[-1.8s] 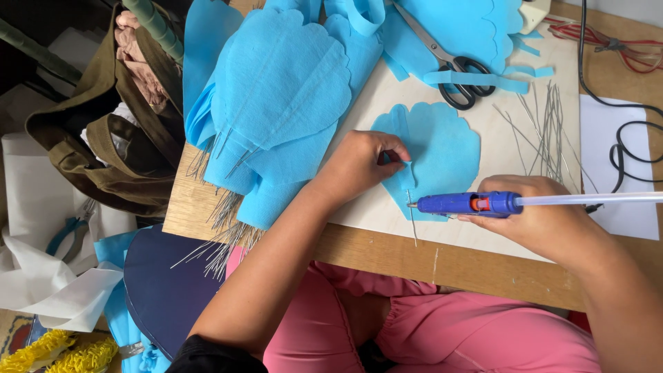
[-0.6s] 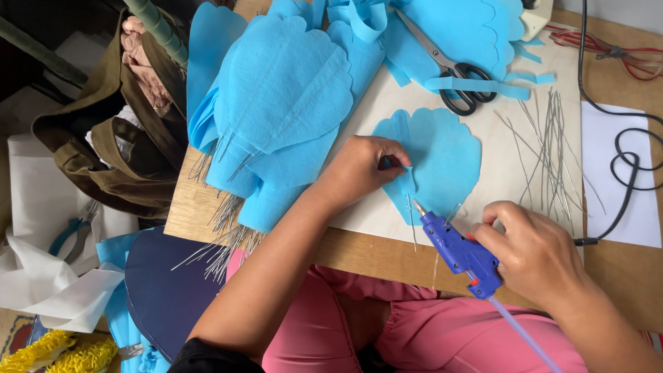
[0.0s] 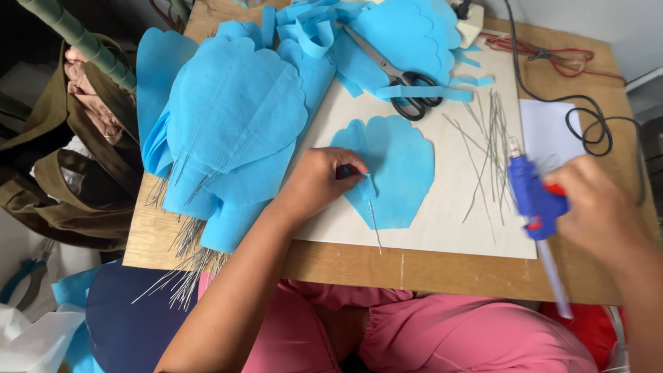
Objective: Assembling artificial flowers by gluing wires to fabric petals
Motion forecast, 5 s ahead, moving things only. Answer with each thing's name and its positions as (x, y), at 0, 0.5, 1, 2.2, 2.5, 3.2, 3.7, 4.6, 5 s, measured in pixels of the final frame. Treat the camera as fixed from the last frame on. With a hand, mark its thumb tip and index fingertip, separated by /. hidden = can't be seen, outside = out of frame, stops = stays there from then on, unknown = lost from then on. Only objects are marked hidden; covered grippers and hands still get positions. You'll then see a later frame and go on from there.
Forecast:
blue hot glue gun: (535, 197) (568, 193) stops
left hand: (361, 178)/(366, 174) (365, 186)/(369, 183) (374, 202)/(373, 200) (359, 194)/(367, 187) (356, 193)/(368, 186) (358, 202)/(367, 200) (364, 208)/(371, 203) (353, 196)/(372, 189) (339, 184)/(368, 157)
right hand: (553, 208)/(548, 187) (591, 223)/(583, 183) (384, 216)/(384, 191) (382, 215)/(378, 218) (392, 212)/(377, 196) (400, 214)/(386, 186) (402, 211)/(385, 190) (403, 215)/(385, 194) (376, 231)/(378, 186)

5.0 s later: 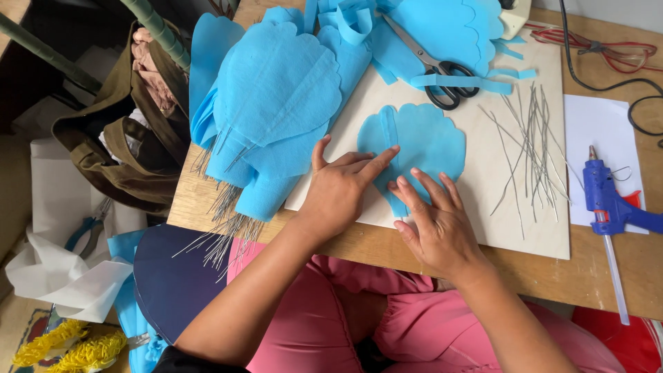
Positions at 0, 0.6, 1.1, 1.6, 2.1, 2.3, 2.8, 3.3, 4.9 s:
left hand: (364, 172)/(394, 146) (364, 172)/(393, 152) (365, 175)/(394, 156) (370, 183)/(392, 169) (393, 175)/(402, 138) (404, 178)/(402, 130) (409, 177)/(403, 120) (395, 188)/(410, 169) (377, 187)/(381, 200)
right hand: (397, 220)/(403, 176) (385, 229)/(401, 178) (370, 226)/(395, 171) (382, 265)/(407, 195) (449, 250)/(456, 208) (450, 248)/(453, 211) (446, 246)/(451, 211) (616, 230)/(651, 202) unknown

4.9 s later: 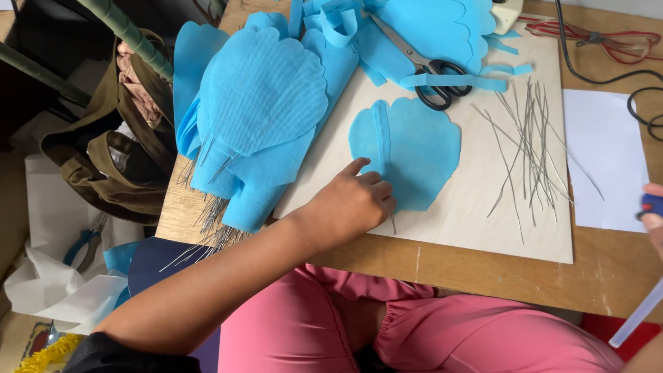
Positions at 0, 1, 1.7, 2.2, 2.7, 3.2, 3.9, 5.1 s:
blue hot glue gun: hidden (508, 213) (498, 226) (459, 198) (449, 200) stops
narrow blue fabric strip: (384, 151) (384, 151) (384, 143) (382, 136) stops
left hand: (368, 194)/(372, 208) (386, 186)/(379, 197) (387, 188)/(399, 175) (380, 180)/(391, 182) stops

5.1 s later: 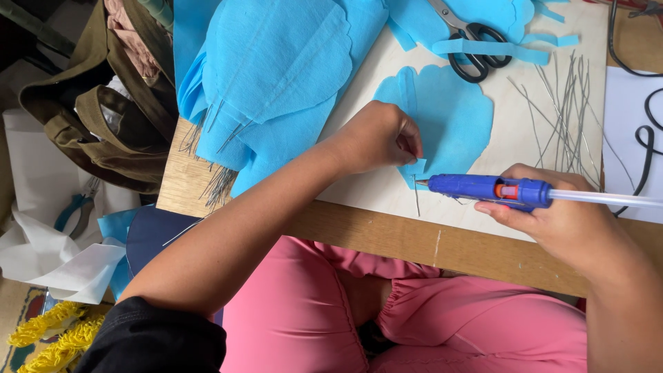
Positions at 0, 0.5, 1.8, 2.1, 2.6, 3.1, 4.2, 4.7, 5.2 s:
blue hot glue gun: (490, 190) (487, 192) (477, 232) (483, 232) (658, 186) (650, 185) stops
narrow blue fabric strip: (410, 111) (410, 110) (413, 110) (415, 110) (421, 114) (412, 124) stops
left hand: (408, 160)/(417, 161) (409, 161)/(418, 161) (409, 159)/(418, 159) (410, 159)/(419, 159) (424, 149)/(426, 153) (392, 168)/(408, 149) (390, 170)/(402, 151) stops
right hand: (482, 211)/(504, 207) (481, 213)/(510, 209) (492, 210)/(502, 215) (507, 215)/(508, 209) (643, 220)/outside (569, 197)/(554, 173) (440, 190)/(413, 171) (440, 194)/(412, 177) (444, 193)/(419, 171)

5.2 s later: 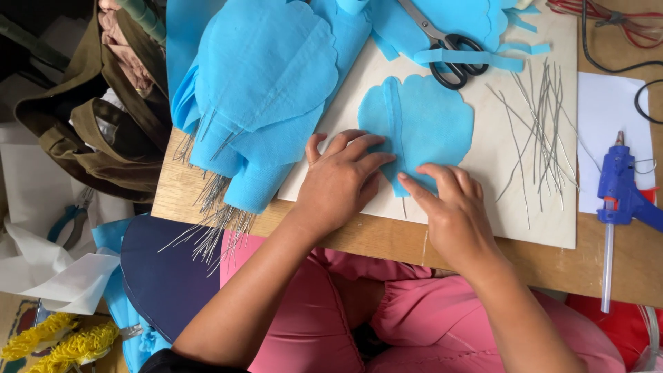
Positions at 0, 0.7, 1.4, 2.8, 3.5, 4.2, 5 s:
blue fabric petal with wire stem: (417, 131) (417, 131) (417, 131) (402, 139) (431, 184) (461, 250) (443, 139)
narrow blue fabric strip: (396, 134) (396, 134) (396, 134) (396, 134) (398, 170) (478, 201) (403, 118)
left hand: (374, 179)/(386, 160) (374, 178)/(387, 161) (373, 179)/(381, 160) (372, 181)/(381, 165) (415, 215)/(413, 216) (491, 215)/(477, 227) (375, 156)/(406, 140)
right hand: (429, 199)/(404, 179) (423, 213)/(403, 188) (424, 197)/(405, 172) (426, 111)/(410, 75) (461, 239)/(448, 208) (499, 197)/(495, 205) (433, 206)/(408, 199)

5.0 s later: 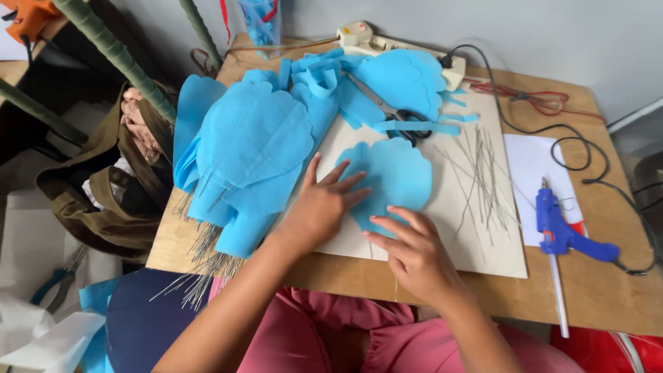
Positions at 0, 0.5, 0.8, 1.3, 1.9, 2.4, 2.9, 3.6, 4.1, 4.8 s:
narrow blue fabric strip: (360, 171) (365, 214) stops
thin metal wire: hidden hidden hidden hidden hidden hidden (518, 180) (435, 200) (422, 191) (423, 185)
left hand: (343, 202)/(366, 188) (381, 208)/(364, 167) (383, 218)/(360, 175) (378, 225)/(357, 181) (362, 144)/(368, 135) (367, 150)/(376, 143) (369, 150)/(379, 143) (426, 141)/(429, 133) (426, 148)/(427, 141) (424, 154)/(428, 147)
right hand: (391, 240)/(369, 234) (401, 227)/(398, 198) (383, 222)/(398, 183) (453, 173)/(458, 152) (430, 102)/(428, 102) (472, 173)/(471, 172) (511, 133)/(508, 129) (439, 192)/(436, 192) (418, 200)/(421, 198) (424, 175)/(419, 178)

